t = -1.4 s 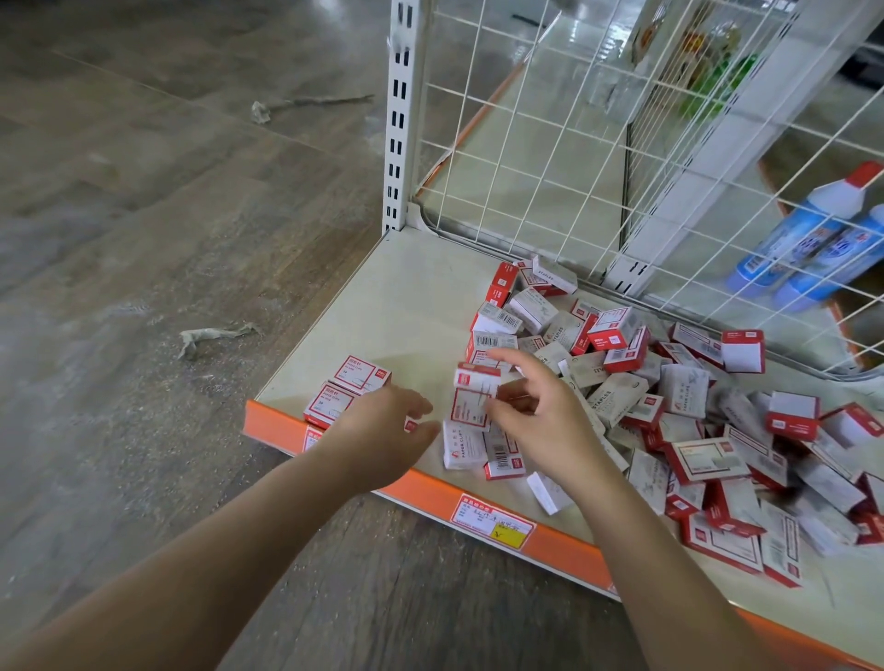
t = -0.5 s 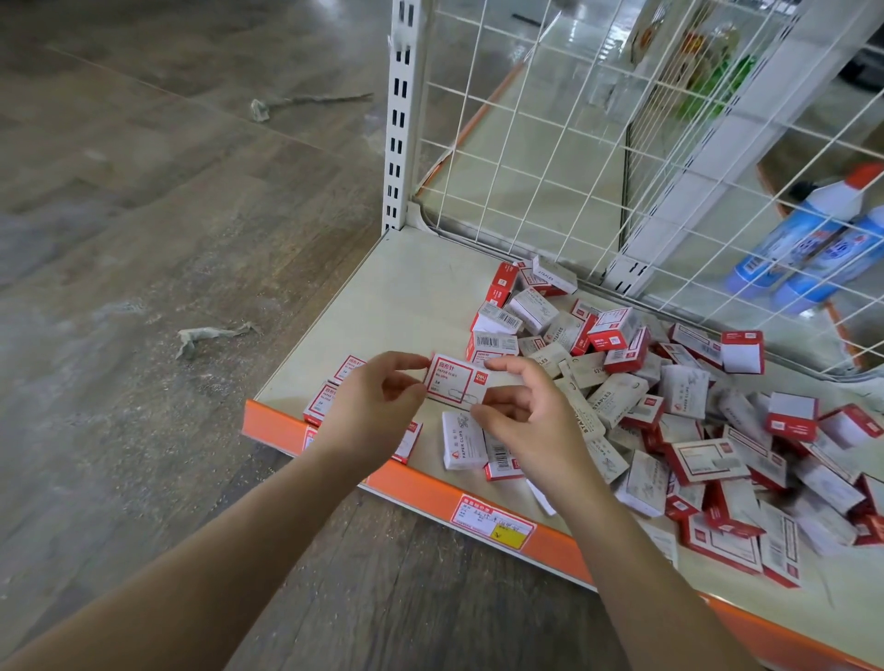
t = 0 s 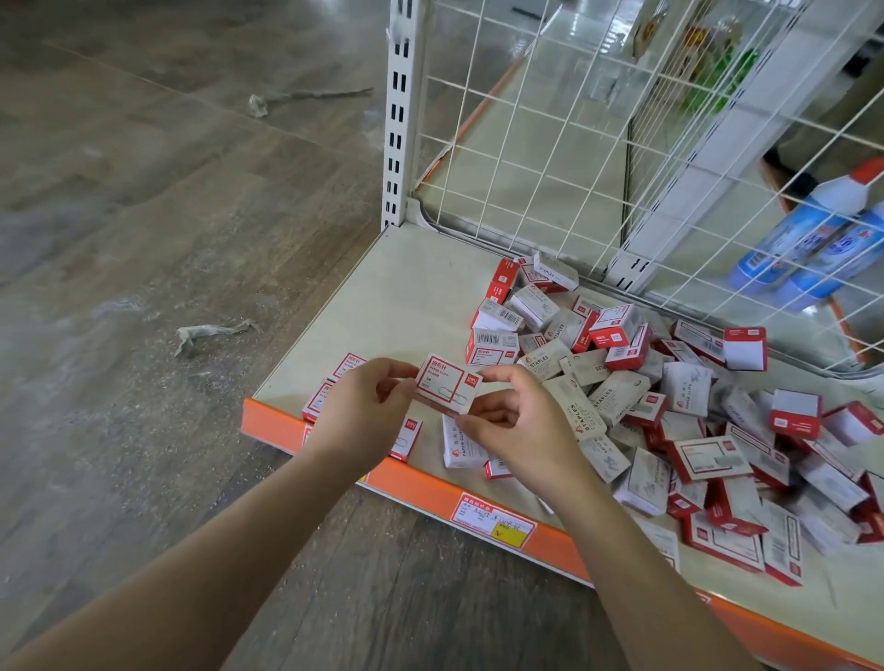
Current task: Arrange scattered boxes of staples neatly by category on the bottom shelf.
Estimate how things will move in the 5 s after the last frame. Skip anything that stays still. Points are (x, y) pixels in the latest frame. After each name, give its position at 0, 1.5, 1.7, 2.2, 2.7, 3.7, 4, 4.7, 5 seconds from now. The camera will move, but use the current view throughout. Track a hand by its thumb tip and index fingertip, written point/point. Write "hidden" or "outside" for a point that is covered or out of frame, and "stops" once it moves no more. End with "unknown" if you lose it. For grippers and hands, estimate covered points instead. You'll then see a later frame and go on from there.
red and white small box: (447, 385) (406, 391) stops
white paper clips box: (461, 444) (461, 444) (461, 444) (461, 444) (461, 444) (477, 401) (464, 415) (487, 400) (483, 395)
left hand: (407, 373)/(422, 368) (373, 397)/(380, 370) (380, 399)/(390, 362) (386, 394)/(399, 369) (408, 413)/(413, 407) (456, 399)/(459, 397) (441, 411)/(444, 401) (457, 406)/(454, 387) (444, 394)/(453, 385)
right hand: (451, 416)/(471, 373) (424, 389)/(421, 367) (424, 398)/(416, 369) (436, 389)/(428, 365) (471, 438)/(471, 386) (476, 428)/(489, 368) (486, 428)/(483, 382) (509, 388)/(505, 364) (501, 397)/(497, 367)

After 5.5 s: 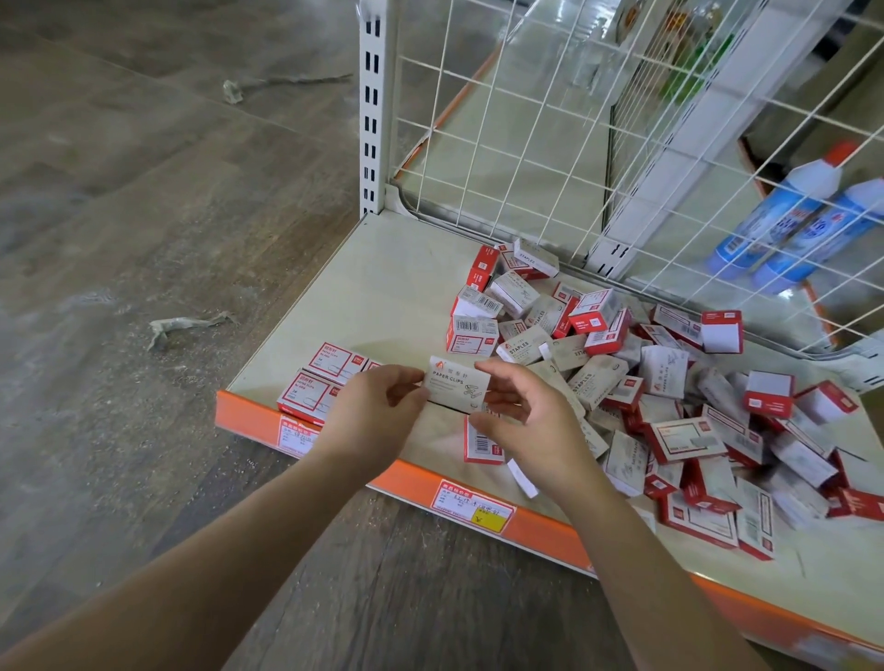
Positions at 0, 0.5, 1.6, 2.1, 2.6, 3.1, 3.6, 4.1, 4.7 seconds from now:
white paper clips box: (457, 385) (516, 392) (495, 476) (482, 453) (471, 459) (475, 463) (491, 466) (495, 473) (495, 473)
white paper clips box: (522, 477) (522, 477) (522, 477) (522, 477) (522, 477) (522, 477) (562, 473) (563, 478) (564, 446)
red and white barcode box: (482, 440) (482, 440) (492, 429) (494, 404) stops
left hand: (418, 381)/(425, 363) (450, 404)/(454, 375) (435, 411)/(455, 390) (433, 413)/(449, 396) (443, 430)/(456, 408) (452, 436)/(464, 410) (477, 432)/(489, 406) (476, 436)/(488, 406) (523, 426)/(505, 405)
right hand: (469, 416)/(469, 358) (524, 418)/(524, 375) (501, 475)/(501, 458) (484, 450)/(480, 411) (479, 465)/(468, 423) (487, 467)/(477, 420) (566, 472)/(551, 417) (558, 478)/(543, 431) (536, 458)/(553, 415)

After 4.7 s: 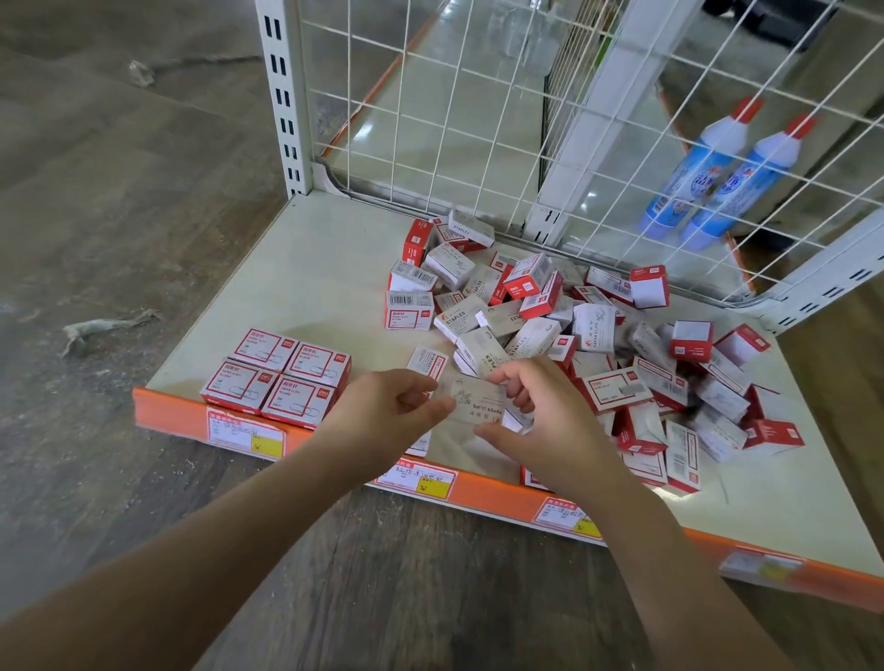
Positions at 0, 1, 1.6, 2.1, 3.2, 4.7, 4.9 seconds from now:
white paper clips box: (472, 398) (468, 408) (466, 366) (456, 373) (461, 434) (456, 445) (456, 445)
left hand: (453, 391)/(439, 374) (438, 388)/(430, 357) (438, 386)/(467, 367) (418, 369)/(419, 350) (422, 423)/(433, 402) (422, 399)/(433, 372) (420, 400)/(429, 372)
right hand: (469, 421)/(482, 377) (480, 399)/(466, 344) (486, 368)/(496, 357) (464, 406)/(471, 351) (472, 445)/(472, 394) (492, 375)/(515, 368) (488, 380)/(513, 378)

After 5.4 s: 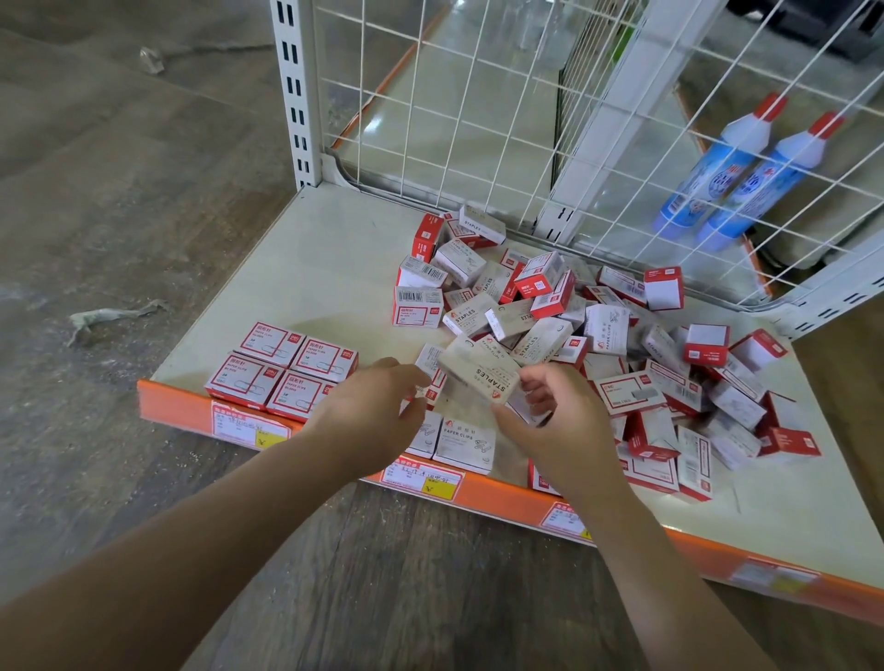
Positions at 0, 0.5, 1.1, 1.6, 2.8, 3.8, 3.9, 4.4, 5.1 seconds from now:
white staples box: (479, 368) (447, 383) (460, 411) (495, 363) (457, 383) (657, 472) (681, 484) (743, 524) (774, 532)
left hand: (427, 383)/(435, 362) (415, 360)/(420, 390) (442, 374)/(450, 382) (447, 389)/(453, 387) (421, 379)/(425, 365) (550, 446)/(555, 417) (574, 457)/(581, 428) (659, 515)/(676, 485) (718, 530)/(733, 496)
right hand: (490, 402)/(509, 375) (460, 423)/(484, 382) (474, 381)/(456, 346) (524, 358)/(528, 339) (483, 407)/(484, 357) (649, 488)/(649, 439) (670, 498)/(670, 447) (732, 541)/(731, 489) (779, 540)/(753, 491)

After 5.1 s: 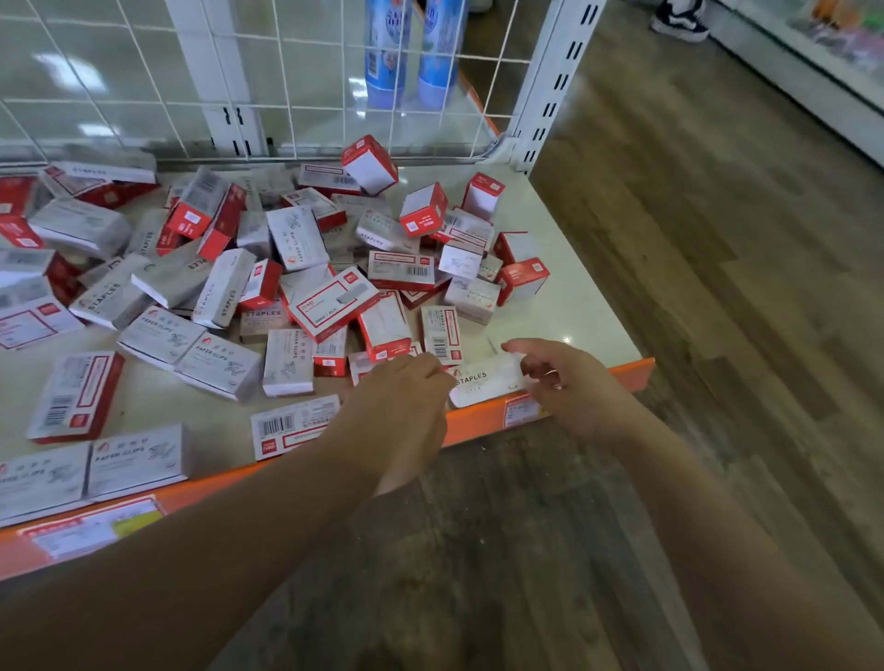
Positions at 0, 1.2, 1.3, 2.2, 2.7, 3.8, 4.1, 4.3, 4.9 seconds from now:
red and white staples box: (296, 426) (296, 426) (296, 426) (304, 424) (307, 409) (245, 382) (238, 391) (235, 393) (240, 413)
left hand: (458, 398)/(471, 356) (447, 390)/(463, 353) (430, 384)/(449, 353) (190, 408)/(220, 387) (168, 422)/(199, 397) (190, 386)/(202, 383) (167, 372)/(182, 399) (171, 394)/(190, 391) (179, 388)/(198, 353)
right hand: (526, 373)/(498, 339) (510, 353)/(497, 324) (494, 349)/(481, 321) (320, 425)/(308, 376) (309, 420)/(314, 387) (277, 386)/(265, 366) (290, 415)/(278, 387) (281, 416)/(263, 383) (237, 384)/(225, 359)

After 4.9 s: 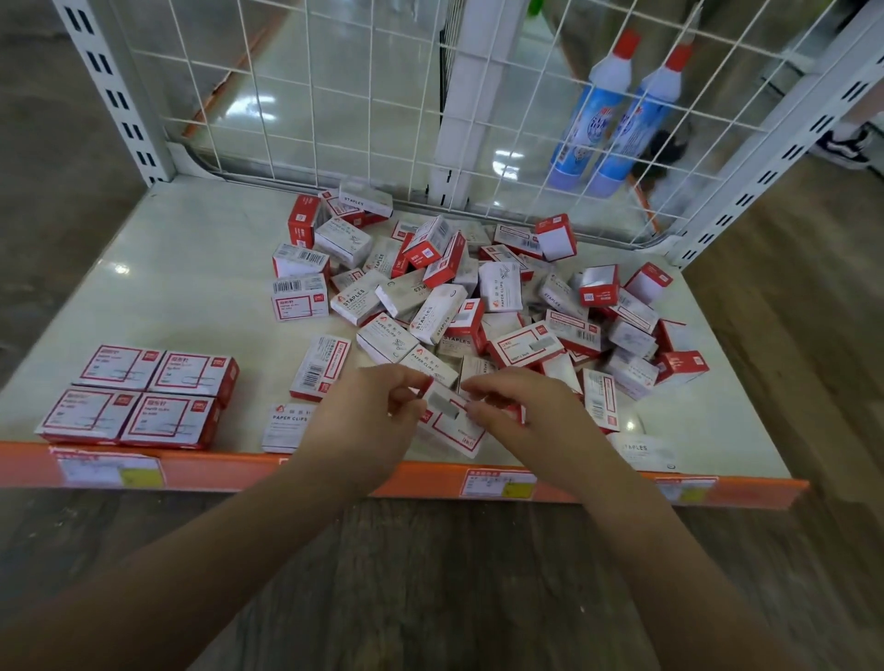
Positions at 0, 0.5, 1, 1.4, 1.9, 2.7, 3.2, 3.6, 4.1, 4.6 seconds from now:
red and white staples box: (452, 418) (474, 383) (473, 372) (461, 372) (449, 381) (478, 439) (485, 441) (482, 442) stops
left hand: (421, 386)/(430, 361) (433, 404)/(433, 390) (434, 415)/(442, 393) (406, 388)/(441, 360) (403, 379)/(407, 368) (431, 415)/(447, 395) (466, 447)/(482, 408) (471, 442)/(482, 409) (467, 424)/(478, 400) (470, 374)/(480, 350)
right hand: (464, 395)/(449, 372) (485, 378)/(492, 368) (473, 373)/(499, 350) (483, 388)/(505, 375) (461, 407)/(477, 365) (500, 451)/(498, 406) (502, 441)/(491, 405) (503, 442)/(486, 413) (511, 419)/(505, 411) (524, 355)/(531, 329)

